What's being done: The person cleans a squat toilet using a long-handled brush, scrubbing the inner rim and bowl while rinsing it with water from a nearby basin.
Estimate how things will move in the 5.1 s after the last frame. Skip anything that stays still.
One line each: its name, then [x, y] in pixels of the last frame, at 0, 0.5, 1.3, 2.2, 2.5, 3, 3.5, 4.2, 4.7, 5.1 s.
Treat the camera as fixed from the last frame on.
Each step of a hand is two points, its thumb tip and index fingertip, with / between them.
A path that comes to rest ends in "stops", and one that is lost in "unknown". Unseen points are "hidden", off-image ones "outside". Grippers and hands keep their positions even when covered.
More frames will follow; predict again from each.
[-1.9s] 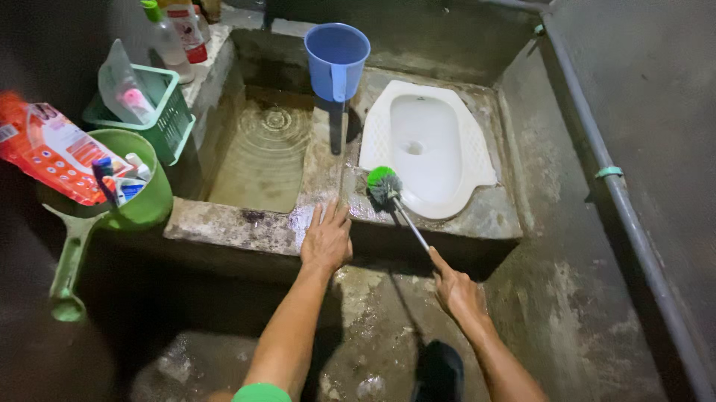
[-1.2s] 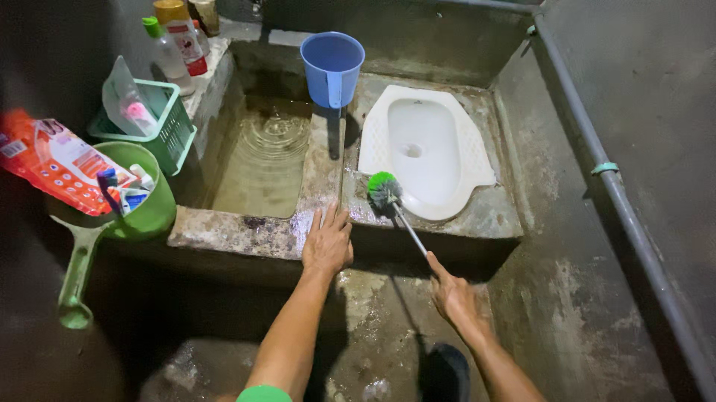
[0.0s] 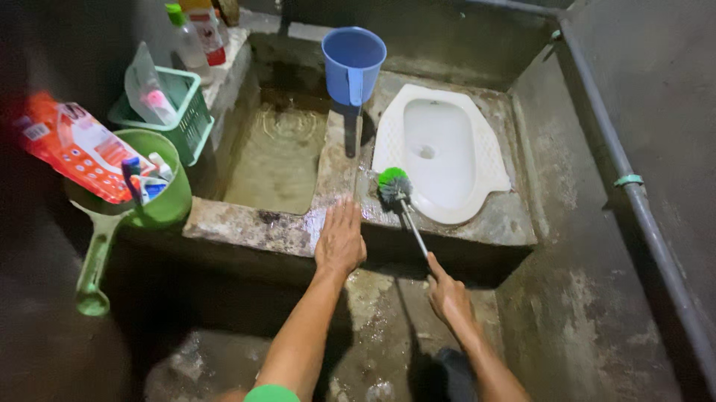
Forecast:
long-handled toilet brush with green and grey bristles: [403, 201] [407, 222] [393, 194] [390, 208] [381, 205] [374, 222] [373, 212] [380, 221] [387, 200] [396, 212]
right hand: [430, 279]/[432, 253] [438, 309]/[441, 280] [419, 272]/[421, 246] [420, 289]/[420, 267] [408, 284]/[410, 258] [396, 314]/[400, 282] [399, 296]/[403, 270] [409, 309]/[410, 286] [412, 278]/[412, 254] [422, 295]/[424, 271]

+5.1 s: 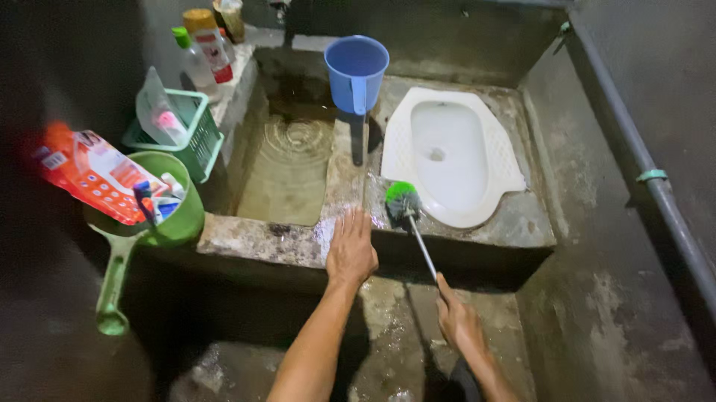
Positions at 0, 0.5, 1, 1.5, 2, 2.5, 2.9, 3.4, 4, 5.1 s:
long-handled toilet brush with green and grey bristles: [411, 218] [415, 236] [405, 219] [396, 202] [400, 211] [404, 217] [388, 204] [386, 185] [392, 169] [394, 156]
left hand: [366, 246]/[363, 212] [365, 246]/[362, 214] [366, 247]/[364, 212] [366, 245]/[364, 211] [364, 245]/[362, 210] [368, 234]/[358, 200] [365, 239]/[357, 203] [364, 239]/[358, 204] [376, 214]/[365, 184] [371, 190]/[363, 165]
right hand: [441, 302]/[443, 276] [447, 329]/[449, 300] [434, 305]/[436, 281] [421, 279]/[424, 255] [427, 294]/[428, 270] [434, 311]/[438, 286] [418, 289]/[419, 261] [411, 262]/[412, 238] [419, 247]/[419, 226] [432, 234]/[431, 210]

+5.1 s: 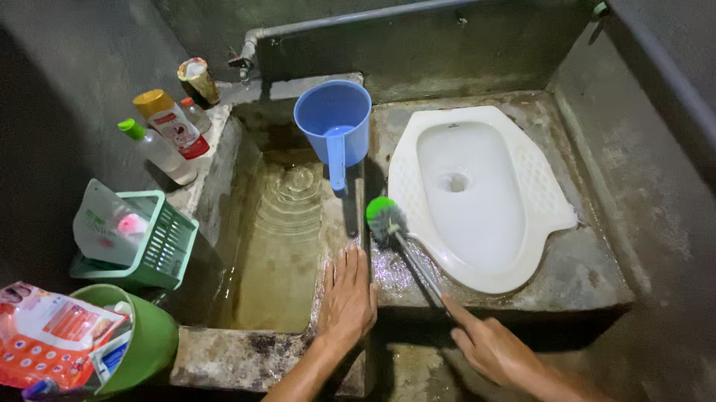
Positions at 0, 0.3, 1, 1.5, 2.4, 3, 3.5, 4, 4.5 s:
long-handled toilet brush with green and grey bristles: [396, 233] [390, 204] [393, 205] [391, 232] [411, 220] [402, 221] [398, 210] [399, 222] [394, 206]
left hand: [371, 284]/[357, 253] [373, 284]/[360, 251] [371, 286]/[359, 250] [364, 297]/[360, 258] [368, 293]/[359, 251] stops
right hand: [456, 338]/[451, 297] [421, 267]/[414, 227] [436, 270]/[429, 240] [475, 303]/[449, 252] [447, 280]/[442, 264] [419, 305]/[416, 299] [412, 280]/[408, 283] [414, 322]/[416, 316] [408, 286]/[409, 290]

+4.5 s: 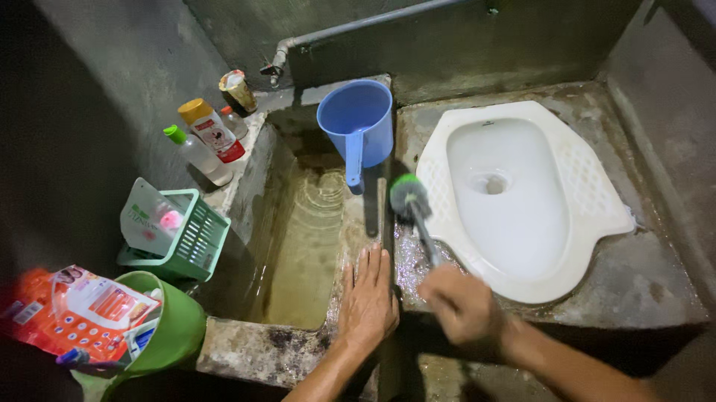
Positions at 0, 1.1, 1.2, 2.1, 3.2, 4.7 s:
long-handled toilet brush with green and grey bristles: [414, 207] [414, 196] [412, 182] [417, 206] [416, 180] [413, 193]
right hand: [428, 294]/[429, 299] [409, 274]/[409, 273] [405, 259]/[406, 259] [418, 294]/[418, 298] [419, 246]/[416, 245] [411, 277]/[409, 278]

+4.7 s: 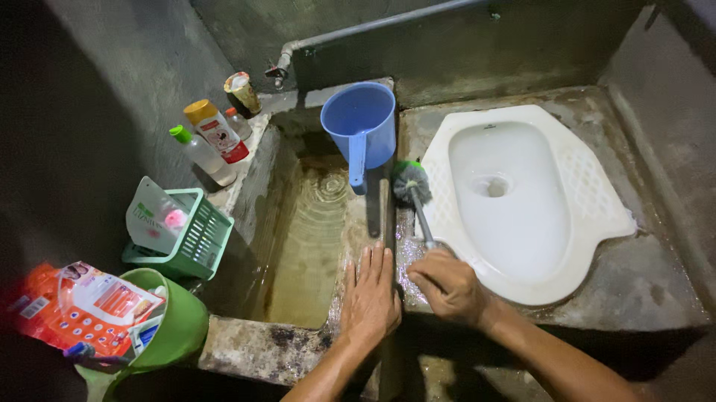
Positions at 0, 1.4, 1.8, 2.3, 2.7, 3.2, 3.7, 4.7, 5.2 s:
long-handled toilet brush with green and grey bristles: [414, 192] [415, 188] [418, 196] [416, 218] [417, 181] [418, 199] [410, 152] [416, 143] [417, 135]
left hand: [391, 292]/[384, 249] [394, 294]/[384, 250] [393, 293]/[386, 250] [390, 292]/[381, 250] [393, 295]/[384, 250] [398, 264]/[387, 224] [395, 251]/[379, 216] [394, 256]/[382, 218] [393, 252]/[380, 212]
right hand: [412, 275]/[410, 275] [407, 265]/[406, 266] [413, 279]/[411, 284] [416, 314]/[414, 315] [431, 248]/[425, 236] [480, 278]/[466, 242] [455, 207]/[448, 186] [451, 191]/[445, 173] [457, 189]/[448, 169]

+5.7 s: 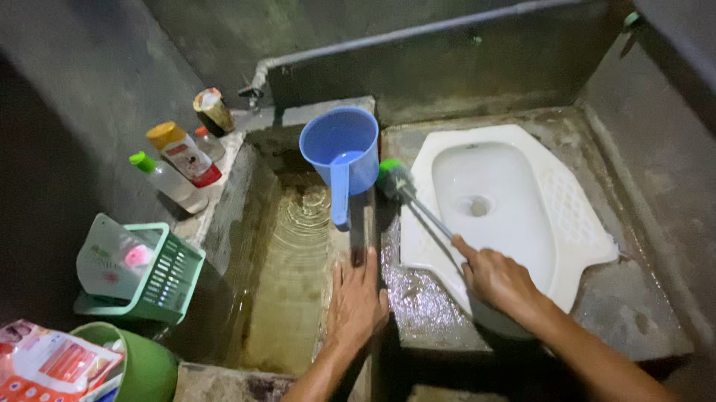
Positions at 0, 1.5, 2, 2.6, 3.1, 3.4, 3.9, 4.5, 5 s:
long-handled toilet brush with green and grey bristles: [407, 194] [404, 183] [400, 157] [412, 137] [402, 177] [411, 132] [417, 175] [410, 184] [426, 160]
left hand: [382, 294]/[364, 249] [377, 294]/[383, 256] [377, 287]/[384, 252] [393, 315]/[399, 273] [385, 313]/[385, 267] [387, 310]/[395, 270] [386, 309]/[391, 268] [374, 310]/[376, 261] [378, 303]/[383, 259]
right hand: [471, 267]/[455, 236] [460, 256]/[450, 229] [437, 220]/[428, 198] [438, 196]/[431, 179] [456, 249]/[442, 223] [441, 193]/[434, 178] [476, 251]/[461, 222] [473, 261]/[459, 232] [466, 236]/[459, 210]

